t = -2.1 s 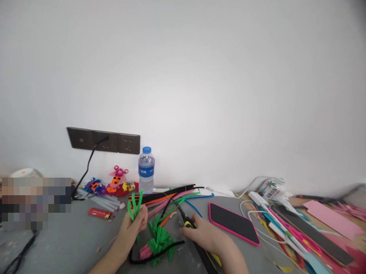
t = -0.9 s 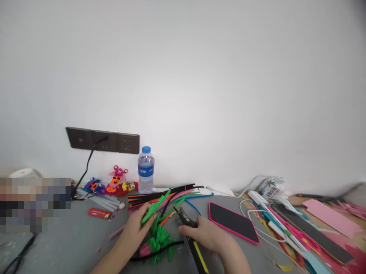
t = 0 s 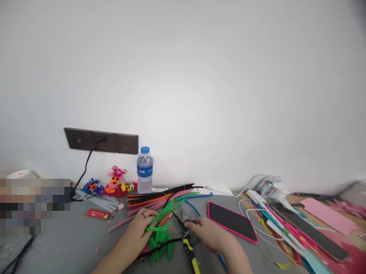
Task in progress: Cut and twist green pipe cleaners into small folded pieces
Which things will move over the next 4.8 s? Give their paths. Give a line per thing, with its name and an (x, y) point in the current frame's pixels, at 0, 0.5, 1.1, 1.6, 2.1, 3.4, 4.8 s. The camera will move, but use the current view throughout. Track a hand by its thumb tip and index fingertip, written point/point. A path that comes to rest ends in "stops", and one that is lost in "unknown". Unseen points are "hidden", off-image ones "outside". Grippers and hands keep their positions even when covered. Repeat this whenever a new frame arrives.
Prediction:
short green pipe cleaners: (159, 217) (147, 206) (140, 205) (145, 206) (159, 221) (156, 207) (159, 200)
long green pipe cleaner: hidden (169, 193) (168, 188) (183, 195) (191, 195) (186, 195) (186, 195)
left hand: (155, 223)/(163, 226) (153, 208)/(159, 206) (148, 205)/(155, 203) (150, 208)/(157, 209) (155, 225)/(159, 226) (155, 215)/(159, 215) (155, 211)/(158, 213)
right hand: (188, 222)/(192, 230) (189, 220)/(192, 229) (183, 204)/(185, 211) (187, 184)/(182, 193) (203, 182)/(197, 191) (159, 201)/(157, 208) (157, 198)/(153, 201)

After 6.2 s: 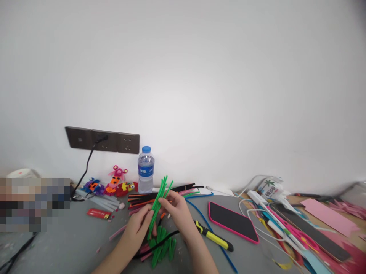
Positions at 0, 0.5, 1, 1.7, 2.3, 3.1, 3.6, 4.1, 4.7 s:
short green pipe cleaners: (158, 202) (158, 203) (157, 203) (149, 199) (151, 197) (159, 201) (155, 198) (159, 203) (157, 207)
pair of green pipe cleaner pieces: hidden hidden hidden (178, 198) (181, 192) (187, 196) stops
right hand: (159, 198)/(161, 201) (159, 197)/(159, 199) (159, 197)/(158, 200) (180, 184)/(176, 192) (175, 186)/(174, 191) (159, 200)/(157, 202) (173, 190)/(176, 203) (173, 195)/(169, 194) (164, 197)/(160, 198)

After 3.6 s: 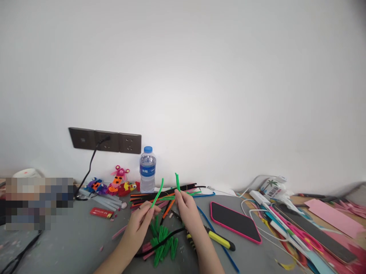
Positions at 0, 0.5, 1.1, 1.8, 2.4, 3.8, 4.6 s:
short green pipe cleaners: (157, 198) (161, 202) (158, 206) (150, 205) (155, 211) (158, 214) (157, 216)
left hand: (155, 208)/(160, 214) (158, 211)/(164, 211) (159, 210)/(163, 211) (154, 206)/(155, 203) (151, 204)/(152, 202) (159, 209)/(158, 218) (158, 209)/(156, 221)
right hand: (175, 189)/(178, 203) (174, 195)/(171, 194) (166, 197)/(162, 198) (166, 196)/(160, 207) (164, 199)/(158, 208) (161, 203)/(160, 202) (157, 208)/(159, 206)

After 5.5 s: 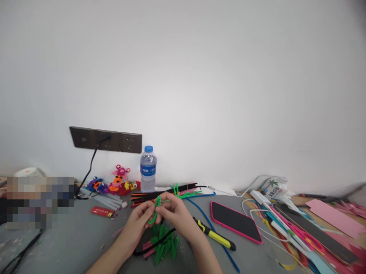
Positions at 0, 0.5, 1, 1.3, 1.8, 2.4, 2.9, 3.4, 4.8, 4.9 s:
left hand: (157, 205)/(156, 216) (156, 204)/(154, 214) (159, 209)/(155, 219) (159, 209)/(156, 218) (159, 208)/(155, 218) (159, 208)/(155, 218) (156, 206)/(154, 214) (159, 210)/(156, 218) (161, 213)/(158, 205) (161, 214)/(157, 203)
right hand: (156, 207)/(157, 205) (162, 200)/(163, 200) (159, 205)/(159, 202) (160, 203)/(158, 199) (160, 203)/(159, 201) (161, 201)/(163, 200) (163, 202)/(164, 201) (162, 204)/(165, 206) (164, 197)/(164, 198) (164, 196)/(164, 198)

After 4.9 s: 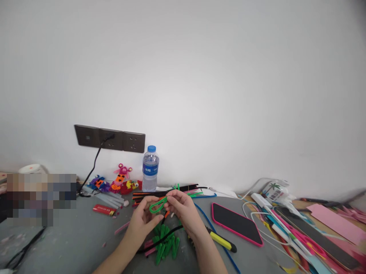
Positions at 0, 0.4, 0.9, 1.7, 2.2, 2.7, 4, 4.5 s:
left hand: (163, 214)/(159, 202) (159, 210)/(160, 206) (161, 211)/(164, 204) (160, 212)/(166, 211) (159, 210)/(161, 211) (161, 211)/(162, 222) (154, 204)/(157, 212) (157, 205)/(154, 208)
right hand: (167, 196)/(166, 198) (160, 199)/(163, 203) (160, 198)/(164, 202) (162, 196)/(166, 199) (171, 192)/(173, 195) (170, 193)/(171, 196) (167, 196)/(170, 199) (160, 210)/(160, 212)

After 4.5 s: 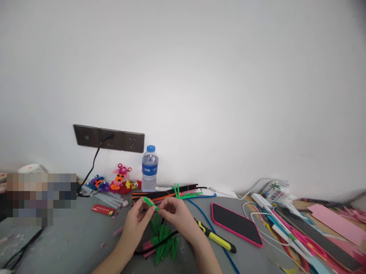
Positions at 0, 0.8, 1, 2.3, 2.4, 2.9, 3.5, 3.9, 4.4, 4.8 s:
short green pipe cleaners: (151, 204) (160, 207) (160, 207) (161, 207) (161, 207) (161, 207) (161, 204) stops
pair of green pipe cleaner pieces: (177, 193) (177, 193) (177, 193) (177, 193) (177, 193) (177, 193) (177, 193) (177, 193) (184, 203) (183, 206)
left hand: (156, 205)/(154, 208) (158, 211)/(158, 215) (158, 210)/(157, 215) (160, 213)/(159, 211) (160, 213)/(157, 216) (159, 211)/(160, 221) (158, 208)/(158, 217) stops
right hand: (159, 210)/(159, 212) (161, 200)/(161, 199) (161, 201)/(163, 197) (164, 202)/(162, 196) (163, 202)/(162, 197) (162, 202)/(163, 201) (193, 217)/(191, 213) (189, 230)/(189, 217) (194, 214)/(195, 210) (194, 215)/(194, 211)

